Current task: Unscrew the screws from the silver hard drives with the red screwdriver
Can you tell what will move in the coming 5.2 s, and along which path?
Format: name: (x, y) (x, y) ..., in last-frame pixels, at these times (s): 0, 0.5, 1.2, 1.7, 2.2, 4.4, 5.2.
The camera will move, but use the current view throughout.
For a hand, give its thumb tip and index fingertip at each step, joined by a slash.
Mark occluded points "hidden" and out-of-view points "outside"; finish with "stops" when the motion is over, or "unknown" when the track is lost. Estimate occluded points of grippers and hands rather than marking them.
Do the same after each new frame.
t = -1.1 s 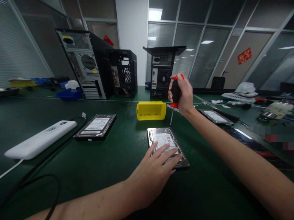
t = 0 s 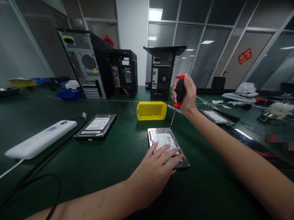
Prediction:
red and black screwdriver: (179, 99) (178, 99) (179, 99) (179, 99) (179, 99) (184, 101) (183, 100)
right hand: (188, 75)/(177, 79) (179, 76)/(180, 81) (186, 75)/(178, 78) (178, 78)/(184, 77) (183, 73)/(179, 78) (181, 84)/(181, 81) (180, 84)/(183, 84)

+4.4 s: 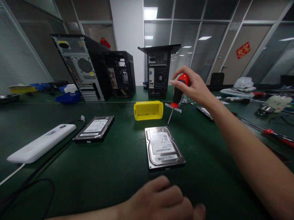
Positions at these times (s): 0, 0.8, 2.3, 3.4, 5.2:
red and black screwdriver: (176, 100) (175, 99) (175, 98) (196, 87) (203, 133)
right hand: (172, 83)/(172, 80) (171, 83)/(175, 83) (172, 83)/(172, 79) (213, 72)/(209, 81) (213, 136)/(216, 129)

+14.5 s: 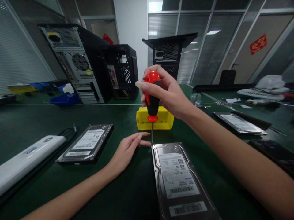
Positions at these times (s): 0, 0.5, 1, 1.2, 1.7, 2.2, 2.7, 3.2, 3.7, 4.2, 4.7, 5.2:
left hand: (143, 134)/(149, 133) (144, 135)/(149, 132) (144, 136)/(150, 132) (145, 136)/(150, 132) (145, 136)/(151, 132) (145, 137)/(151, 133) (144, 135)/(150, 132) (146, 138)/(151, 133) (148, 142)/(151, 134) (151, 145)/(152, 136) stops
right hand: (142, 86)/(144, 79) (146, 82)/(143, 78) (147, 76)/(141, 77) (149, 76)/(149, 74) (154, 68)/(152, 77) (153, 72)/(150, 82) (162, 69)/(153, 88) (161, 70)/(152, 93) (161, 72)/(153, 93) (161, 71)/(153, 94) (156, 73)/(153, 90) (162, 70)/(143, 84)

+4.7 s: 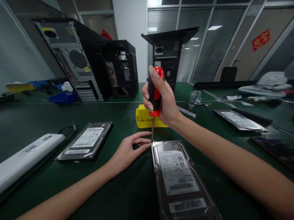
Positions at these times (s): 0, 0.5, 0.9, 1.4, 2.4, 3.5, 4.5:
red and black screwdriver: (155, 104) (155, 103) (154, 104) (198, 103) (199, 104) (194, 103) (187, 104)
left hand: (151, 144)/(152, 133) (150, 143)/(149, 131) (157, 142)/(151, 128) (156, 142)/(150, 127) (156, 143)/(151, 129) stops
right hand: (155, 68)/(152, 87) (162, 65)/(142, 80) (144, 77)/(146, 75) (196, 80)/(202, 83) (201, 76)/(203, 91) (218, 67)/(188, 81) (188, 78)/(182, 77)

